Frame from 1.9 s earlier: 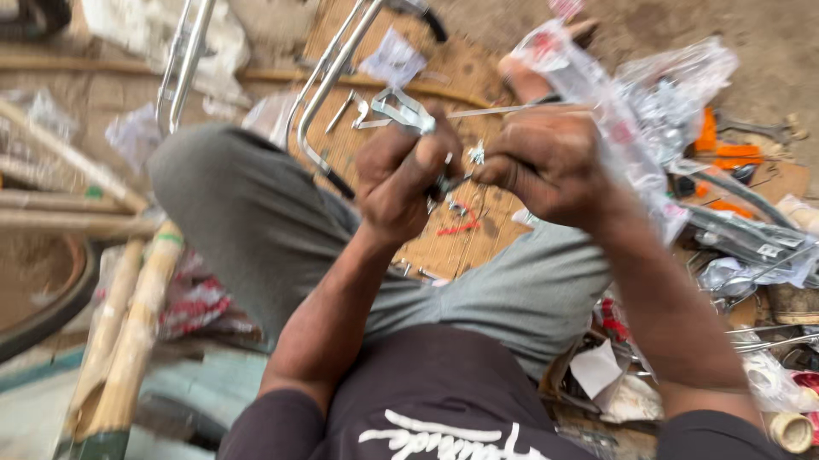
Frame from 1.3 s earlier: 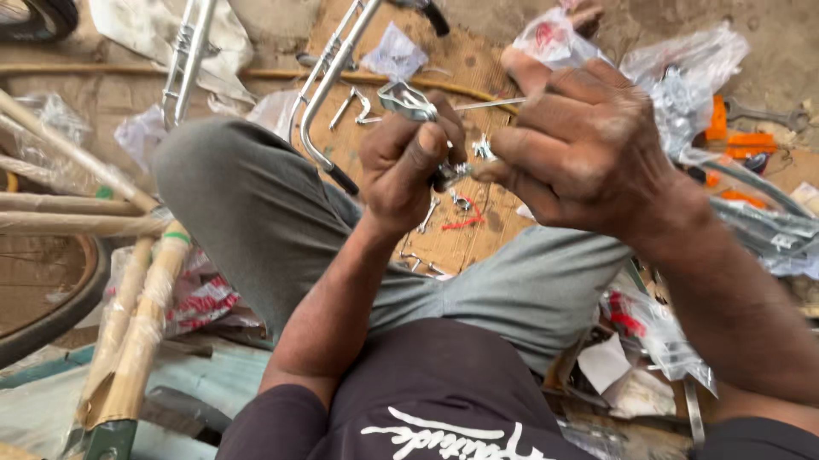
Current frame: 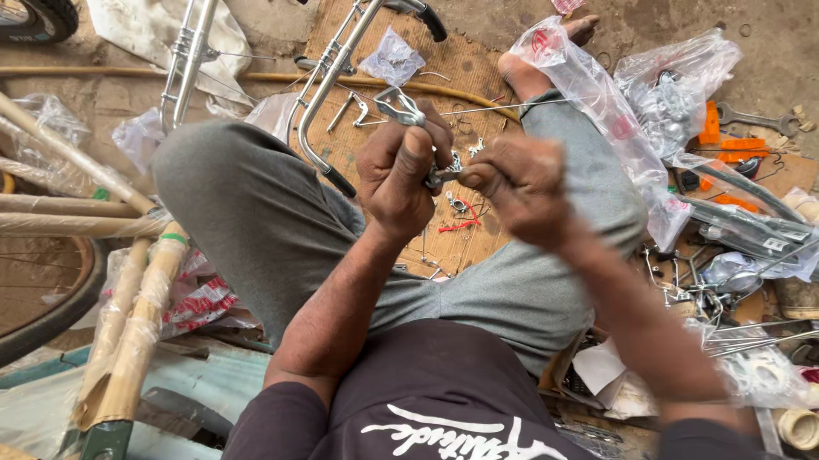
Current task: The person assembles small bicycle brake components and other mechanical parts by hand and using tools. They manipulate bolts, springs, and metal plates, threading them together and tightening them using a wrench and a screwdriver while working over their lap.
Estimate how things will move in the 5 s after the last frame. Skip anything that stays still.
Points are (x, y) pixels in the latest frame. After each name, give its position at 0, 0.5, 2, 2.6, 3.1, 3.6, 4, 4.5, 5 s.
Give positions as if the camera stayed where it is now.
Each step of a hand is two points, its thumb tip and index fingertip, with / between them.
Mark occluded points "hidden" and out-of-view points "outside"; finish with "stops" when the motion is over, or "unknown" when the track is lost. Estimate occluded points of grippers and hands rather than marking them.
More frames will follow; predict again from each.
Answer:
brake rod linkage with clamp: (407, 112) (414, 107) (409, 112) (425, 101) (425, 111) (429, 108) (415, 104) (413, 97) (395, 97)
small steel wrench: (454, 176) (464, 164) (461, 188) (452, 181) (472, 174) (479, 173) (469, 165) (449, 165) (438, 169)
left hand: (413, 137)/(446, 156) (416, 131)/(447, 158) (405, 133)/(439, 148) (424, 133)/(446, 150) (428, 137)/(454, 157) (413, 122)/(450, 139) (430, 136)/(459, 149) (421, 121)/(435, 147) (412, 126)/(432, 139)
right hand: (458, 172)/(469, 175) (470, 165)/(489, 161) (481, 181)/(483, 181) (473, 187)/(463, 186) (489, 169)/(499, 164) (497, 164)/(504, 167) (486, 162)/(504, 155) (455, 167)/(462, 161) (447, 167)/(454, 171)

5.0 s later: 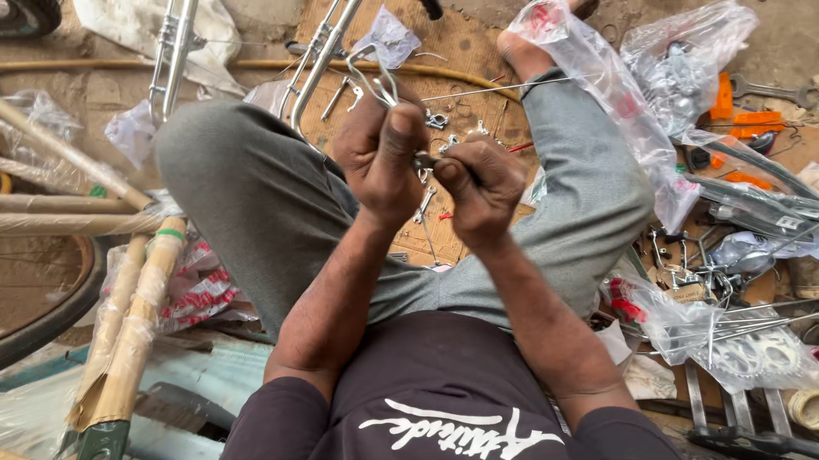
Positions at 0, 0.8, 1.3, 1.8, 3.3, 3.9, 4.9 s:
brake rod linkage with clamp: (380, 87) (401, 147) (532, 191) (501, 148) (429, 140) (444, 124) (491, 179)
small steel wrench: (430, 161) (435, 177) hidden hidden (408, 215) stops
red screwdriver: (520, 147) (520, 147) (520, 147) (520, 147) (469, 158) (470, 173) (537, 218)
left hand: (398, 117)/(421, 130) (249, 1)/(260, 9) (488, 227)/(492, 192) (449, 185)/(459, 181) (416, 152)/(412, 138) (427, 126)/(433, 150) (491, 229)/(478, 224)
right hand: (438, 158)/(446, 163) (440, 175)/(425, 185) (666, 53)/(655, 73) (631, 54)/(627, 53) (468, 181)/(460, 175) (422, 214)/(420, 198) (529, 224)/(523, 207)

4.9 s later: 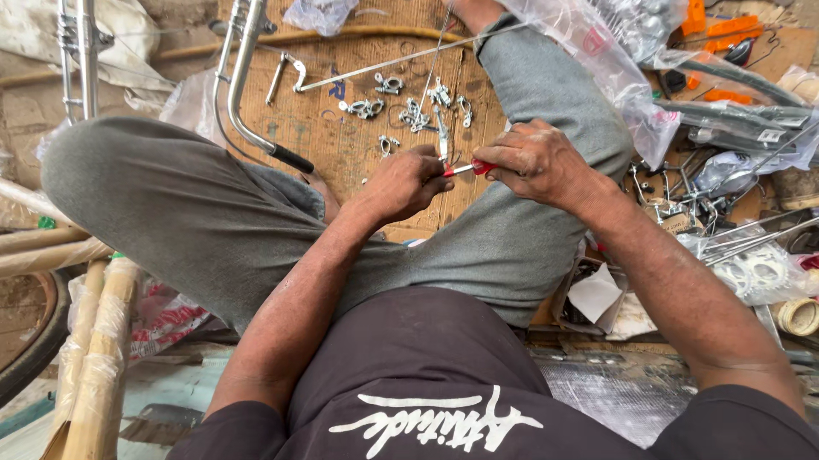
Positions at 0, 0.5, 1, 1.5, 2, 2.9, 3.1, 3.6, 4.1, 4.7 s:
brake rod linkage with clamp: (442, 132) (436, 128) (251, 126) (227, 151) (226, 153) (238, 153) (241, 148) (250, 150) (248, 138) (439, 217)
red screwdriver: (477, 167) (472, 180) (442, 218) (342, 235) (352, 237) (359, 252) (333, 261) (327, 269) (364, 247) (551, 236)
left hand: (451, 185)/(438, 182) (445, 176)/(439, 168) (267, 128)/(251, 130) (241, 150)/(235, 158) (249, 155)/(241, 155) (260, 156)/(253, 169) (258, 153)/(251, 161) (267, 153)/(257, 159) (263, 150)/(255, 150) (423, 276)/(433, 263)
right hand: (490, 172)/(480, 156) (484, 193)/(474, 179) (478, 246)/(478, 203) (413, 252)/(405, 225) (424, 261)/(413, 223) (417, 250)/(414, 238) (388, 285)/(386, 250) (377, 285)/(369, 259) (404, 256)/(396, 231) (430, 167)/(406, 143)

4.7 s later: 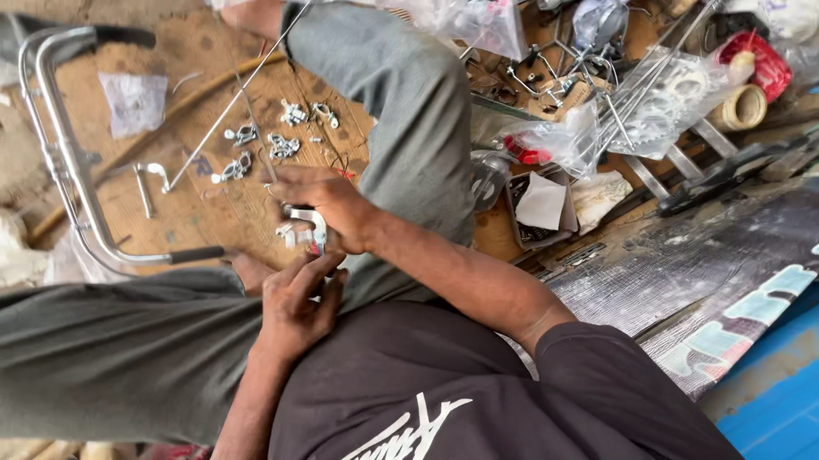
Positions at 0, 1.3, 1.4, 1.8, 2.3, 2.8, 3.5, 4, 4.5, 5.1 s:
brake rod linkage with clamp: (305, 220) (610, 96) (626, 109) (621, 96) hidden hidden hidden hidden hidden hidden
brake rod with curved lever: (186, 166) (186, 166) (186, 166) (186, 166) (160, 185) (171, 170) (218, 166) (214, 146) (224, 167) (208, 144)
left hand: (338, 275)/(334, 259) (316, 266)/(309, 261) (315, 268)/(309, 261) (315, 261)/(308, 252) (35, 195)/(18, 190) (106, 191)/(66, 176) (179, 191)/(168, 185) (141, 175)/(165, 195) (160, 184)/(173, 201) (173, 185)/(159, 159)
right hand: (270, 183)/(248, 174) (548, 55)/(547, 50) (594, 78)/(594, 73) (649, 116)/(656, 108) (225, 100)/(233, 87) (249, 110)/(253, 100) (309, 38)/(313, 25) (286, 77)/(287, 71) (269, 158)/(262, 157) (265, 176)/(241, 167)

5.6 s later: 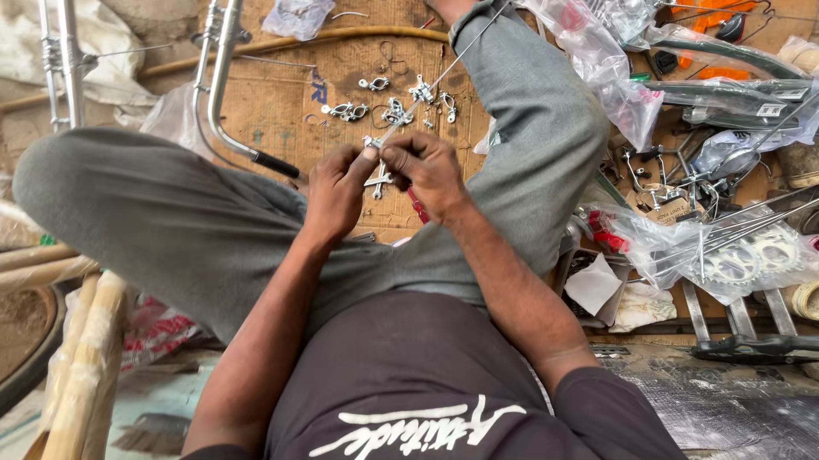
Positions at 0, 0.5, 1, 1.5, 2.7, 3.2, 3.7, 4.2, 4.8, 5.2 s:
brake rod with curved lever: (394, 128) (365, 150) (364, 154) stops
long silver bolt: (371, 142) (377, 159) (383, 167) stops
left hand: (368, 153)/(372, 170) (365, 157)/(368, 173) (366, 158)/(363, 177) stops
right hand: (389, 150)/(387, 153) (386, 158)/(380, 151) (385, 168)/(377, 157) (386, 173)/(383, 161) (392, 172)/(387, 166) (384, 163)/(369, 163) (398, 167)/(391, 165) (402, 167)/(399, 165) (398, 169)/(392, 162) (394, 170)/(388, 167)

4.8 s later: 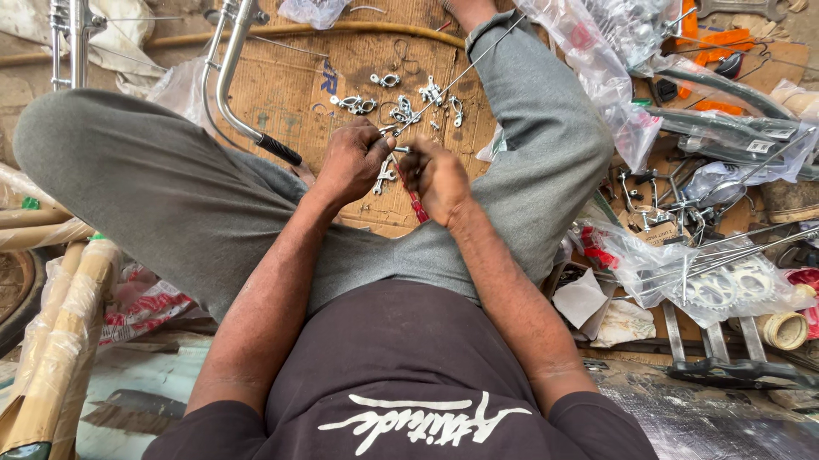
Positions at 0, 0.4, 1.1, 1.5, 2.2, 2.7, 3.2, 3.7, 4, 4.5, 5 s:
brake rod with curved lever: (399, 128) (399, 129) (387, 121) (382, 146) (388, 121) (372, 112) (303, 129) (406, 174) (400, 182) stops
long silver bolt: (401, 149) (400, 151) (423, 134) (393, 141) hidden hidden hidden (401, 201) stops
small silver nut: hidden hidden hidden (415, 132) (427, 139) (437, 143) (439, 136) (419, 164) (408, 172) (393, 188) (390, 190)
left hand: (393, 138)/(381, 148) (392, 142)/(379, 153) (374, 117)/(381, 121) (379, 153)/(391, 139) (379, 131)/(381, 115) (363, 123)/(357, 121) (299, 145)/(294, 138) (387, 235)/(407, 218) (390, 224)/(410, 210) (389, 220)/(402, 208) (390, 222)/(403, 210)
right hand: (416, 153)/(411, 144) (413, 152)/(408, 148) (425, 149)/(418, 118) (406, 137)/(414, 126) (440, 124)/(425, 132) (440, 150)/(422, 123) (452, 135)/(434, 127) (433, 160)/(421, 152) (416, 176)/(403, 168) (403, 191)/(397, 182) (396, 192)/(392, 185)

